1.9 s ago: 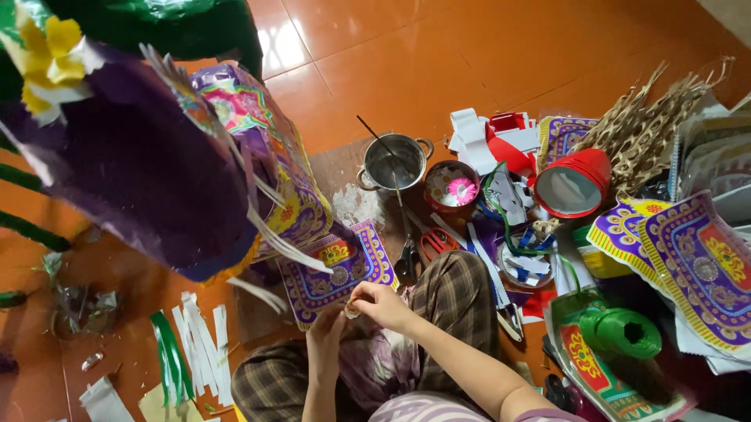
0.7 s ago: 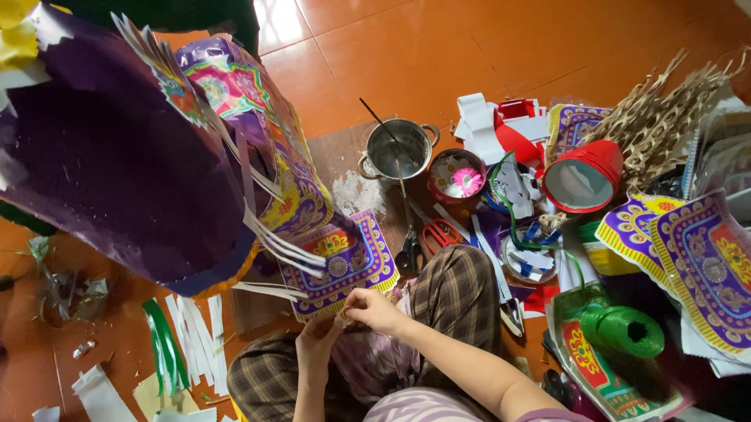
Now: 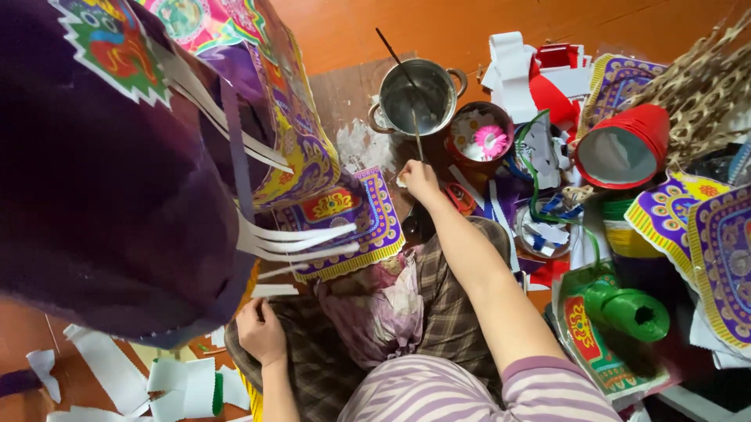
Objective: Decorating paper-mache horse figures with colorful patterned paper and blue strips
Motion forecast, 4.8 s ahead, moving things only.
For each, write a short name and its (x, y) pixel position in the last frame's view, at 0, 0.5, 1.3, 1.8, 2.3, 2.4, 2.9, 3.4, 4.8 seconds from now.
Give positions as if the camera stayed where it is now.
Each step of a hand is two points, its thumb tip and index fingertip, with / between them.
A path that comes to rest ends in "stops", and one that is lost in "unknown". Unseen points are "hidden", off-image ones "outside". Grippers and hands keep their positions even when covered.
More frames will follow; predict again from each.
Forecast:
small round gold paper ornament: hidden hidden (410, 142) hidden hidden hidden (379, 181) (339, 274) (324, 278)
left hand: (263, 303)/(260, 300) (263, 306)/(262, 315) (268, 296)/(267, 294) (270, 339)/(269, 330) (278, 334)/(277, 316) (283, 306)/(282, 287) (284, 276)/(284, 274) (323, 277)/(319, 263) (328, 278)/(324, 267)
right hand: (405, 176)/(404, 176) (408, 175)/(405, 171) (411, 142)/(408, 132) (393, 102)/(387, 101) (389, 111)/(383, 110) (389, 121)/(383, 120) (380, 189)/(375, 180) (347, 281)/(339, 274) (336, 286)/(323, 285)

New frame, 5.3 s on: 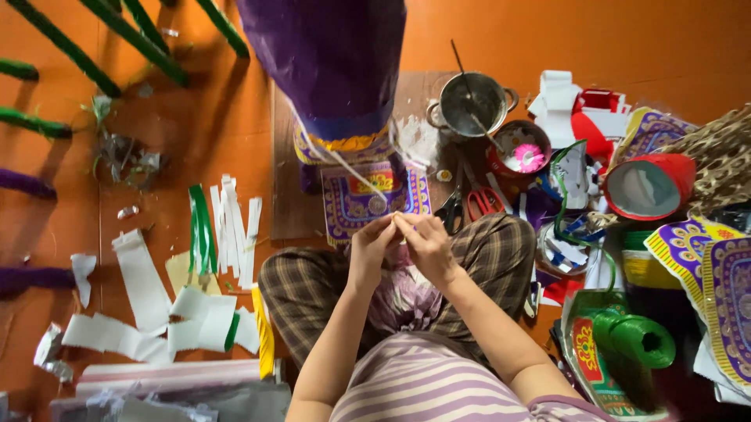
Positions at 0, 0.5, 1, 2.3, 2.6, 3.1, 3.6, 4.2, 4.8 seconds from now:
small round gold paper ornament: (395, 218) (395, 216) (402, 211) (473, 106) (420, 67) (409, 81) (400, 66) hidden hidden
left hand: (394, 225)/(394, 217) (390, 222)/(389, 216) (393, 219)/(398, 211) (298, 187)/(300, 170) (289, 141)/(265, 105) (321, 135)/(292, 88) (332, 134)/(298, 78) (334, 132)/(307, 81) (370, 177)/(340, 146)
right hand: (402, 225)/(392, 217) (408, 226)/(397, 221) (412, 224)/(403, 209) (474, 110)/(469, 106) (429, 74)/(433, 57) (403, 84)/(405, 70) (402, 74)/(403, 51) (403, 68)/(404, 56) (374, 186)/(398, 131)

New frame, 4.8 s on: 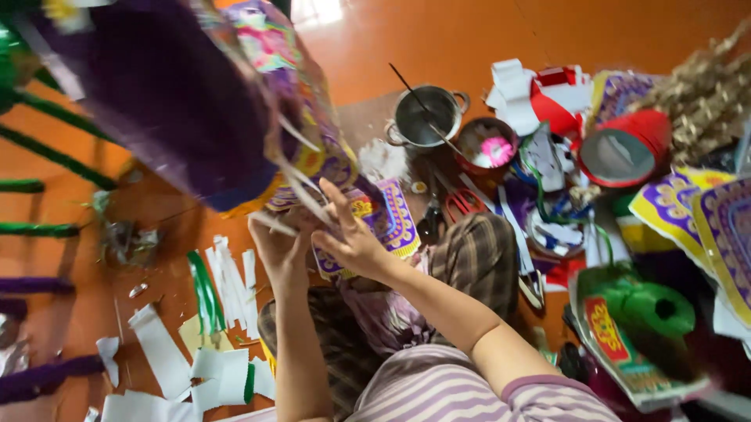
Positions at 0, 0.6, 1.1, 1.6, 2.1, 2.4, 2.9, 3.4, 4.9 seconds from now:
white jagged paper cutout: hidden hidden (570, 230) (567, 225) (554, 219) (561, 223) (573, 206) (437, 248) (394, 254)
left hand: (310, 228)/(272, 209) (318, 285)/(310, 271) (322, 280)/(322, 273) (324, 284)/(324, 275) (323, 283)/(322, 276) (323, 284)/(322, 276) (331, 281)/(332, 275) (432, 251)/(435, 238) (392, 263)/(391, 250)
right hand: (308, 239)/(320, 181) (512, 203)/(512, 201) (561, 236)/(560, 235) (553, 231)/(551, 223) (552, 219)/(559, 218) (560, 215)/(563, 212) (590, 196)/(589, 190) (433, 233)/(426, 227) (391, 250)/(391, 253)

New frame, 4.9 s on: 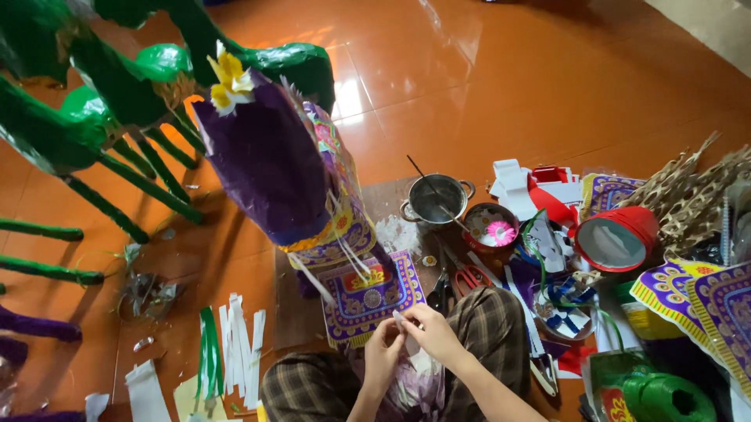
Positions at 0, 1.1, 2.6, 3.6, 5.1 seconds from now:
white jagged paper cutout: (406, 328) (404, 329) (329, 318) (282, 208) (292, 183)
left hand: (402, 337)/(403, 324) (365, 341)/(374, 344) (338, 336)/(326, 316) (273, 222)/(269, 190) (295, 212)/(208, 169)
right hand: (404, 323)/(404, 326) (398, 333)/(400, 324) (347, 334)/(330, 305) (299, 211)/(279, 187) (309, 211)/(341, 130)

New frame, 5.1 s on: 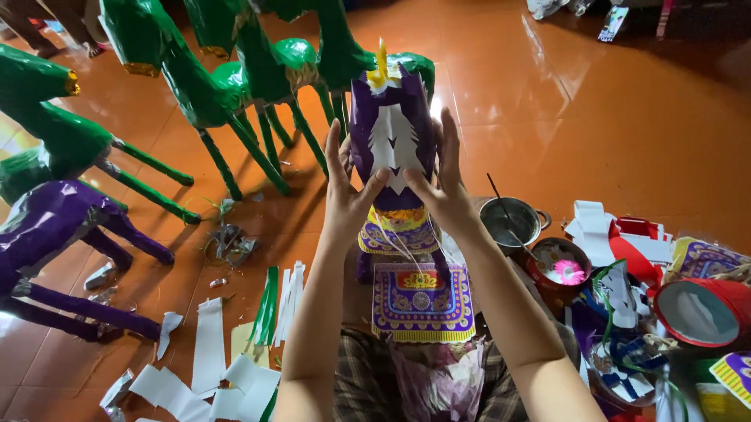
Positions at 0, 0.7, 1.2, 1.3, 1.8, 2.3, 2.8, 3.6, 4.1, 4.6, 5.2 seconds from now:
white jagged paper cutout: (394, 147) (349, 161) stops
black and white paper eye: hidden hidden hidden hidden hidden hidden hidden (484, 352) (438, 346) (434, 348) (427, 346)
left hand: (390, 171)/(334, 121) (370, 216)/(369, 183) (371, 311)/(374, 295) (371, 328)/(373, 319) (360, 337)/(358, 334) (361, 335)/(359, 331) (357, 337)/(357, 332) (476, 354)/(475, 350) (438, 345)/(434, 336) (433, 346)/(430, 338) (426, 343)/(423, 336)
right hand: (402, 172)/(446, 110) (416, 170)/(457, 117) (572, 353)/(571, 353) (600, 384)/(591, 393) (598, 393)/(588, 372) (624, 406)/(617, 400) (626, 397)/(623, 395) (491, 361)/(500, 336) (624, 399)/(621, 396) (612, 391)/(621, 393) (620, 390)/(615, 385)

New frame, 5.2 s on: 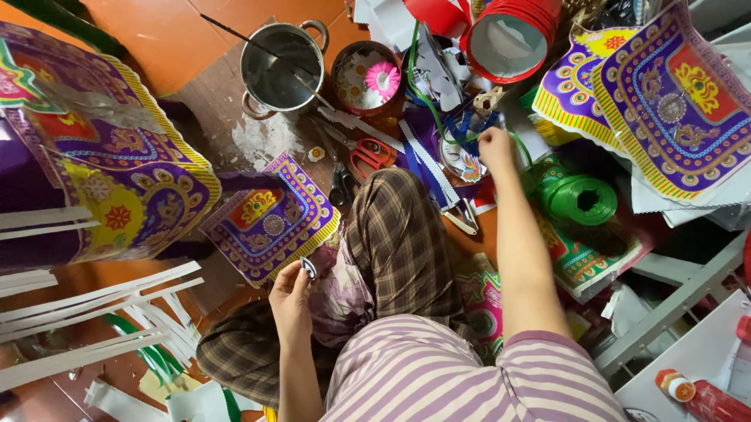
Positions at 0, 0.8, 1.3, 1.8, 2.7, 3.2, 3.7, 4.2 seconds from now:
black and white paper eye: (309, 268) (308, 269) (307, 266) (296, 276) (130, 367) outside outside outside
black and white paper eye: hidden hidden (500, 132) (306, 280) (278, 269) (305, 249) (200, 259) outside
left hand: (305, 270)/(300, 262) (304, 271)/(300, 263) (306, 270)/(299, 263) (300, 283)/(306, 272) (256, 322)/(245, 313) outside outside outside
right hand: (483, 143)/(478, 140) (482, 144)/(486, 144) (503, 144)/(502, 151) (316, 284)/(316, 281) (287, 272)/(280, 267) (309, 256)/(303, 250) (222, 254)/(224, 256) outside

